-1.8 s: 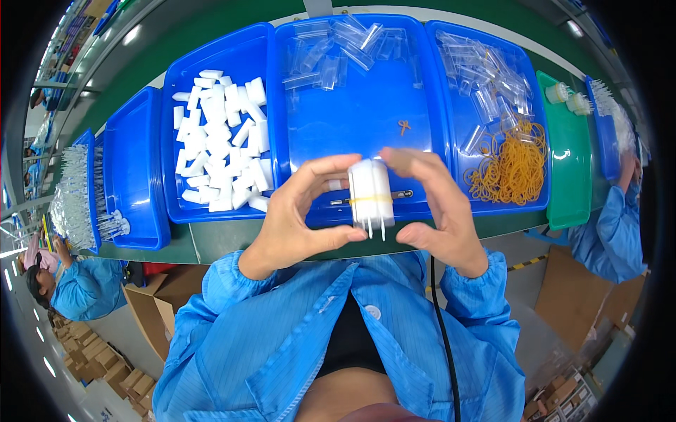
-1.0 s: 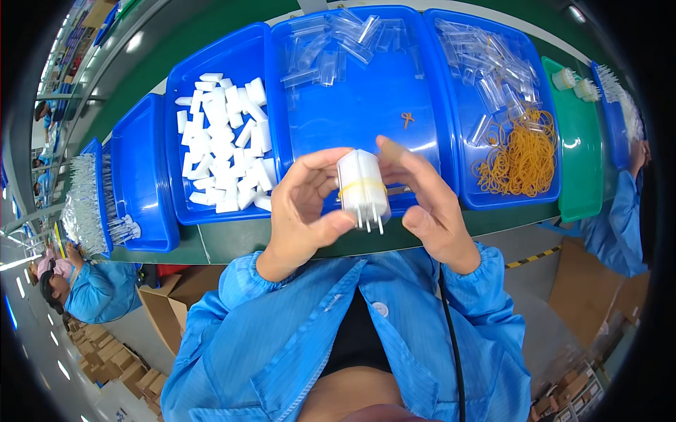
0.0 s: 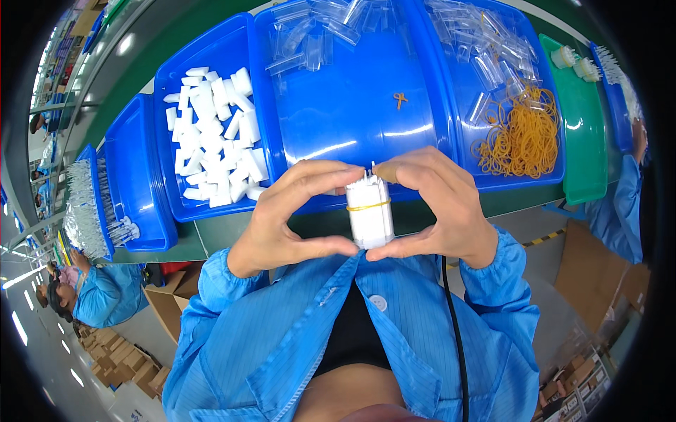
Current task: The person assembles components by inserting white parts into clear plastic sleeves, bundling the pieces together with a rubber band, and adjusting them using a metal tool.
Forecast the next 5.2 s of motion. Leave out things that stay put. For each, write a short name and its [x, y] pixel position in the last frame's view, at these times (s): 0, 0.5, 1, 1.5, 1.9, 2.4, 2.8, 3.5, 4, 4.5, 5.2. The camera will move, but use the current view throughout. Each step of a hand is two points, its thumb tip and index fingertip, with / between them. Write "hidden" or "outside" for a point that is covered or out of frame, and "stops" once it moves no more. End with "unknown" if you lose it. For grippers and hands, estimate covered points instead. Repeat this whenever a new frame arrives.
rubber-banded bundle of white parts: [370, 211] [378, 203] [385, 169] [388, 162] [385, 178] [410, 146] [574, 84] [564, 61] [578, 71] hidden hidden
left hand: [356, 250]/[357, 174] [363, 234]/[363, 163] [376, 211]/[327, 120] [358, 190]/[349, 143] [353, 207]/[349, 162] [343, 185]/[337, 149] [297, 172]/[293, 142] [278, 170]/[274, 150] [231, 175]/[223, 156] [138, 231]/[129, 228] [145, 224]/[137, 219]
right hand: [374, 243]/[389, 174] [376, 238]/[393, 160] [384, 194]/[384, 124] [391, 191]/[413, 112] [403, 200]/[403, 135] [425, 168]/[430, 118] [578, 84]/[591, 77] [559, 58]/[571, 52] [575, 67]/[584, 59] unknown

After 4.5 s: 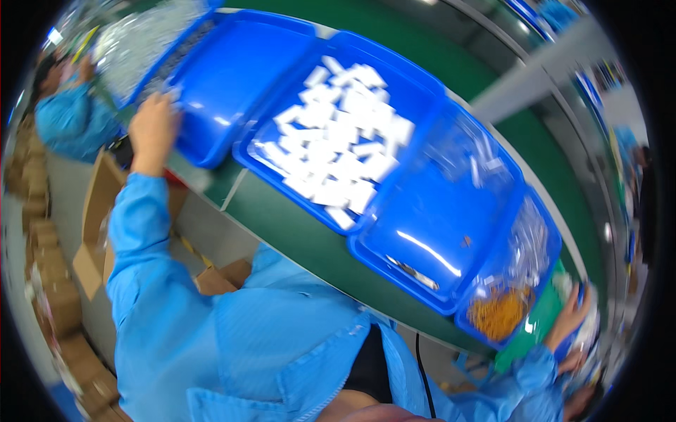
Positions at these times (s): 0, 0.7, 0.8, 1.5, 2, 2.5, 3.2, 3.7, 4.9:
white pronged plastic holder: [169, 100] [201, 101] [232, 107] [317, 157] [326, 163] [355, 189] [326, 163] [318, 161] [407, 226]
white plastic part: hidden hidden hidden hidden hidden [396, 167] [388, 130] hidden hidden
left hand: [174, 111]/[169, 99] [205, 120]/[205, 107] [232, 134]/[230, 120] [318, 172]/[319, 159] [320, 176]/[319, 163] [345, 209]/[338, 184] [321, 178]/[310, 158] [314, 176]/[304, 158] [376, 246]/[394, 241]
right hand: [578, 288]/[588, 284] [388, 121]/[394, 108] [381, 122]/[388, 108] [376, 117]/[374, 103] [370, 108]/[365, 94] [411, 166]/[412, 155] [402, 129]/[405, 120] [364, 116]/[365, 98] [463, 212]/[459, 198]

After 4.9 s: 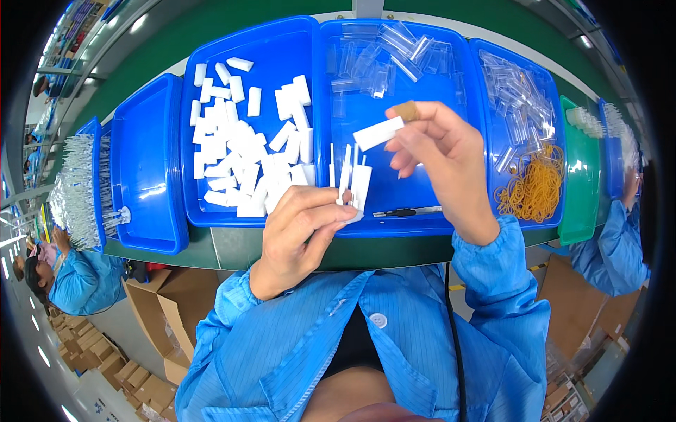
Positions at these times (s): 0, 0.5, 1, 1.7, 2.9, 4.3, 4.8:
white pronged plastic holder: [346, 190] [363, 207] [349, 199] [277, 183] [324, 194] [237, 194] [285, 188]
white plastic part: [360, 186] [375, 211] [368, 202] hidden hidden hidden hidden
white plastic part: [378, 133] [395, 148] [366, 185] [281, 171] [335, 183] hidden hidden
white plastic part: hidden hidden hidden hidden hidden [238, 125] [281, 120]
left hand: [344, 220]/[351, 209] [349, 238]/[356, 227] [337, 222]/[339, 208] [278, 202]/[263, 193] [322, 221]/[322, 211] [242, 210]/[226, 205] [284, 216]/[295, 205]
right hand: [404, 127]/[393, 113] [415, 123]/[402, 123] [390, 160]/[374, 150] [295, 97]/[283, 91] [326, 140]/[314, 128] [267, 127]/[254, 124] [285, 109]/[282, 96]

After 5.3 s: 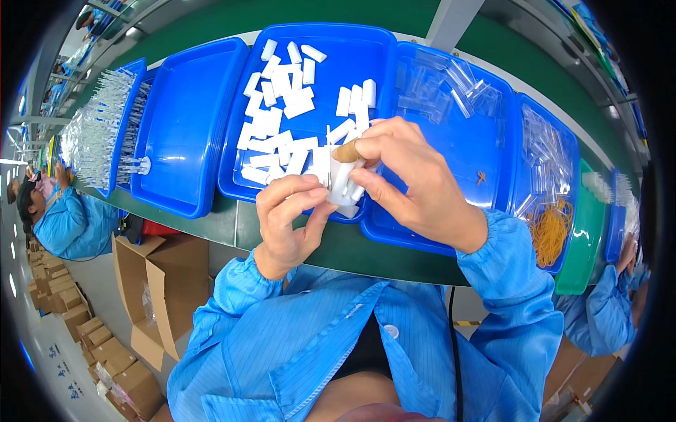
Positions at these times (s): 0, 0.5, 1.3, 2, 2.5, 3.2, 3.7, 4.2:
white pronged plastic holder: [338, 188] [294, 168] [305, 176] [355, 183] [415, 194] [438, 203] [446, 210] [417, 189]
white plastic part: hidden hidden [313, 78] [363, 170] [413, 181] hidden hidden hidden
left hand: [329, 197]/[317, 192] [292, 191]/[280, 179] [305, 198]/[303, 188] [346, 208]/[350, 197] [398, 214]/[389, 163] [422, 228]/[413, 175] [427, 237]/[441, 213] [403, 209]/[406, 182]
right hand: [361, 176]/[352, 155] [334, 68]/[315, 65] [320, 79]/[312, 60] [381, 169]/[379, 148] [440, 194]/[438, 158] [472, 230]/[493, 173] [444, 234]/[464, 186] [475, 126]/[480, 96]

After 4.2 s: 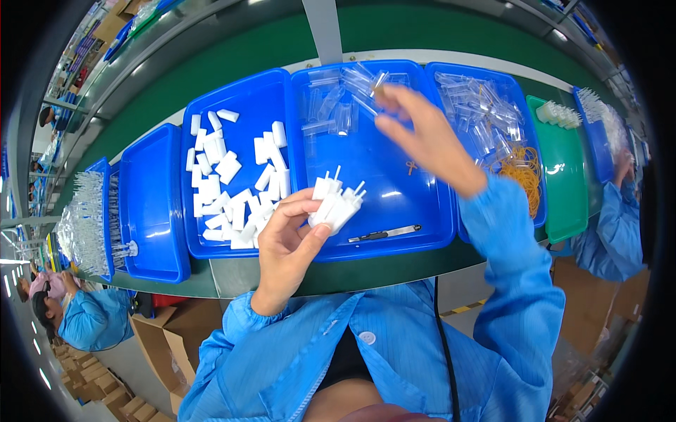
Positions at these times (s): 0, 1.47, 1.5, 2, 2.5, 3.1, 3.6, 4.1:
white pronged plastic holder: [336, 206] [345, 209] [345, 209] [348, 209] [347, 216] [341, 210] [358, 203] [358, 213]
clear plastic sleeve: hidden [399, 167] [398, 167] [387, 185] [385, 203] [373, 204] [388, 190] [372, 221]
left hand: [328, 228]/[322, 204] [344, 227]/[339, 206] [345, 227]/[339, 206] [347, 226]/[343, 205] [351, 227]/[349, 211] [349, 226]/[345, 208] [345, 226]/[347, 196] [350, 242]/[340, 212]
right hand: [380, 121]/[377, 90] [399, 166]/[396, 135] [398, 167]/[397, 137] [359, 192]/[382, 179] [357, 207]/[385, 189] [351, 210]/[373, 191] [390, 184]/[396, 166] [373, 222]/[384, 200]

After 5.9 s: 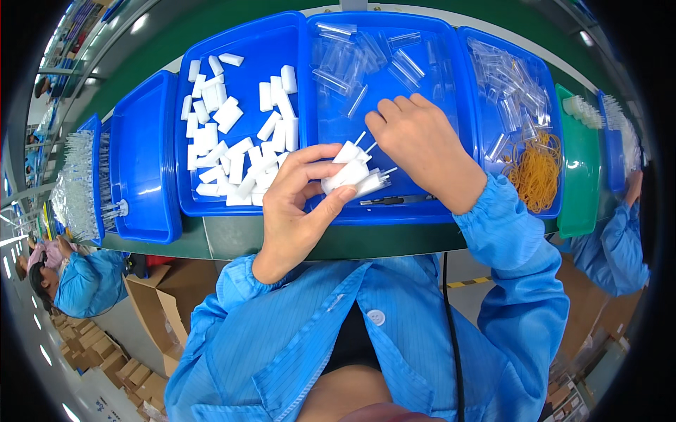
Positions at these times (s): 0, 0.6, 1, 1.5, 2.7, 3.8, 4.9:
white pronged plastic holder: [352, 173] [357, 175] [359, 175] [369, 180] [386, 185] [328, 168] [369, 173]
clear plastic sleeve: hidden [402, 147] [400, 163] [404, 171] [397, 189] [345, 171] hidden
left hand: [350, 189]/[346, 167] [360, 189]/[353, 168] [361, 188]/[354, 169] [365, 186]/[367, 174] [368, 215]/[365, 190] [330, 189]/[328, 166] [370, 190]/[369, 170]
right hand: [390, 133]/[383, 124] [410, 153]/[422, 120] [397, 171]/[416, 145] [401, 181]/[423, 151] [406, 189]/[417, 160] [395, 130]/[384, 120] [414, 168]/[417, 130]

